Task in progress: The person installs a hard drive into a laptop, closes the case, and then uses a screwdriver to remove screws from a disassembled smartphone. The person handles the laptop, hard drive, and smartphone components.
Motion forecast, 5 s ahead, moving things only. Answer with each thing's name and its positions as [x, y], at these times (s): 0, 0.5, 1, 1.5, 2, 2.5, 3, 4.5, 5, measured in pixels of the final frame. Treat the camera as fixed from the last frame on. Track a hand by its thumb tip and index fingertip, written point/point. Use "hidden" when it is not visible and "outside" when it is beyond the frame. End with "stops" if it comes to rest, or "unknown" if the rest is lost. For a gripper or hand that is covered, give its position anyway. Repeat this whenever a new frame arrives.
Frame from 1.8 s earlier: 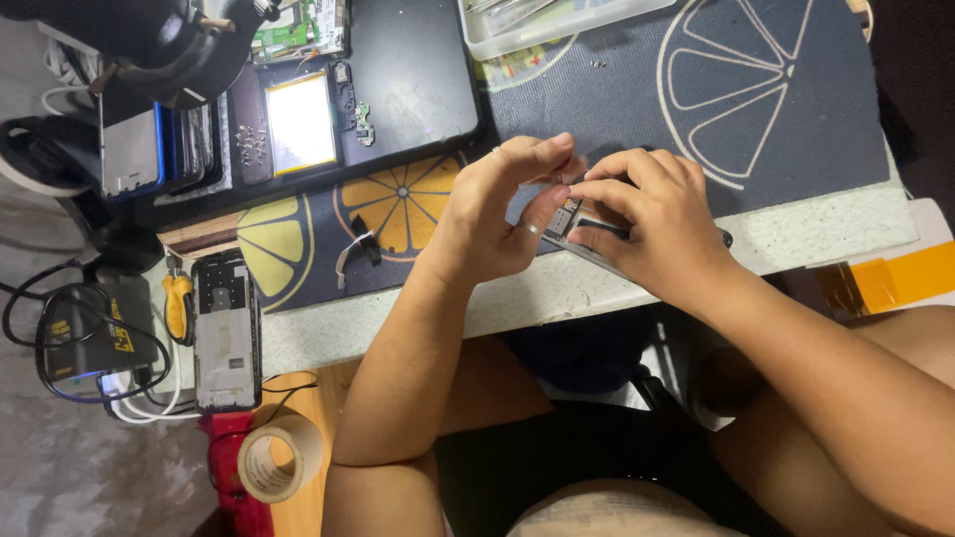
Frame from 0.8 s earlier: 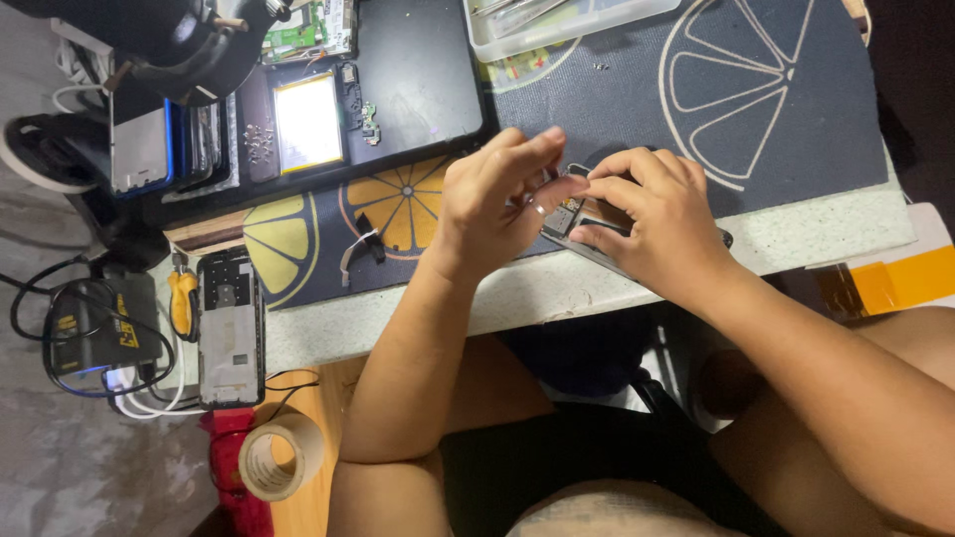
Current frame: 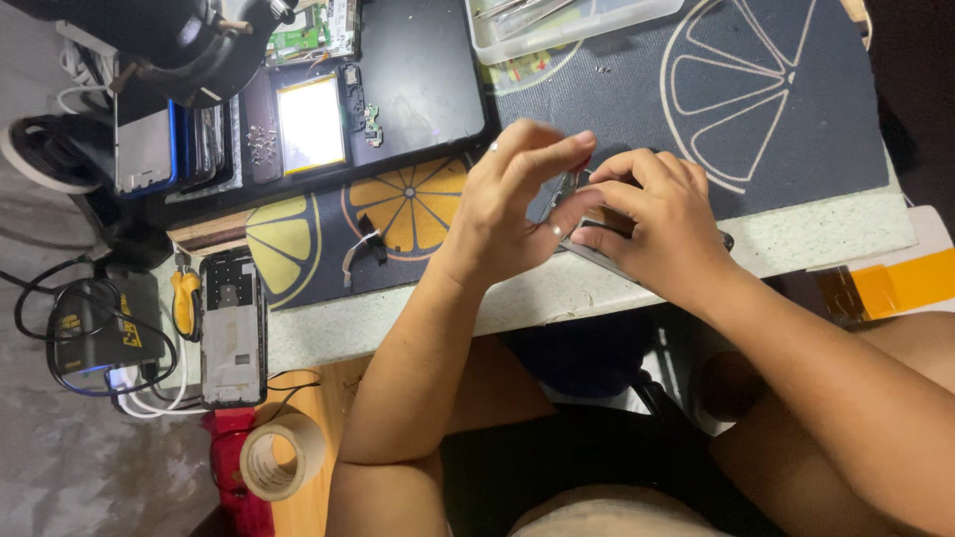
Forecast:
red-capped precision screwdriver: [576, 169] [568, 156] [540, 148] [521, 144] [524, 141] [531, 141] [582, 170] [585, 177] [586, 182]
tiny screw: hidden hidden hidden [589, 186] [608, 71] hidden hidden hidden hidden
left hand: [592, 190]/[583, 135] [586, 183]/[575, 118] [569, 170]/[527, 105] [557, 166]/[500, 105] [557, 166]/[508, 101] [560, 166]/[521, 102] [597, 190]/[595, 125] [593, 194]/[598, 135] [596, 198]/[593, 141]
right hand: [575, 243]/[582, 205] [576, 243]/[580, 203] [574, 231]/[583, 201] [597, 187]/[602, 180] [621, 74]/[625, 78] [632, 97]/[633, 95] [597, 233]/[601, 200] stops

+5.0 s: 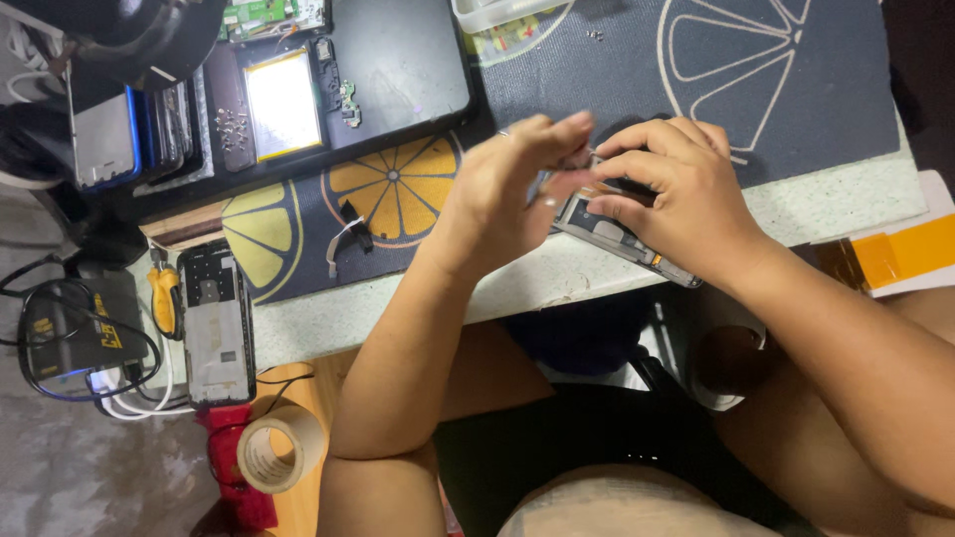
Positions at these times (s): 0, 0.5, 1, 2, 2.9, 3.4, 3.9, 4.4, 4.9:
red-capped precision screwdriver: [576, 155] [590, 142] [584, 146] [573, 153] [559, 150] [546, 143] [502, 141] [495, 125] [492, 125]
opened smartphone with orange flex cable: [636, 227] [642, 219] [668, 210] [645, 221] [643, 220] [646, 218] [638, 214] stops
tiny screw: hidden hidden hidden hidden hidden hidden [586, 151] [611, 28] hidden
left hand: [587, 172]/[583, 109] [595, 168]/[596, 112] [600, 176]/[607, 117] [588, 171]/[584, 110] [594, 172]/[567, 108] [583, 158]/[537, 106] [546, 142]/[464, 108] [534, 134]/[458, 91] [531, 131]/[459, 84]
right hand: [591, 209]/[597, 180] [589, 206]/[598, 169] [581, 201]/[594, 180] [588, 187]/[582, 157] [592, 181]/[584, 164] [577, 194]/[582, 173] [595, 144]/[596, 138] [619, 32]/[614, 20] [622, 35]/[618, 10]

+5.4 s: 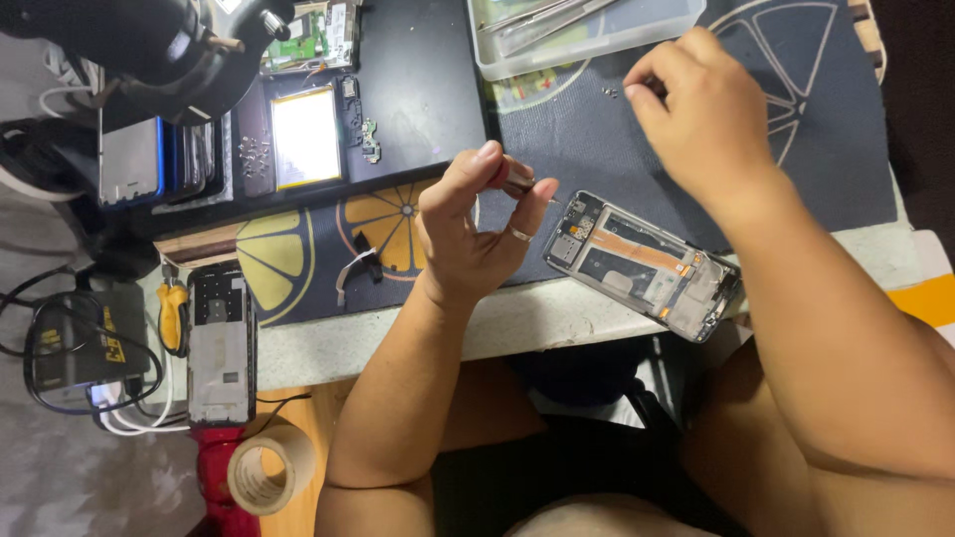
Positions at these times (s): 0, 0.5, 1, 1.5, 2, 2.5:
red-capped precision screwdriver: [513, 179] [519, 177] [525, 182] [568, 187] [589, 194] [623, 207]
left hand: [547, 186]/[487, 143] [552, 185]/[493, 144] [557, 188]/[500, 147] [587, 212]/[561, 155] [598, 213]/[594, 162] [610, 220]/[635, 174]
right hand: [637, 92]/[639, 93] [671, 103]/[671, 89] [671, 104]/[670, 88] [607, 224]/[612, 201] [600, 234]/[607, 209] [600, 232]/[625, 223]

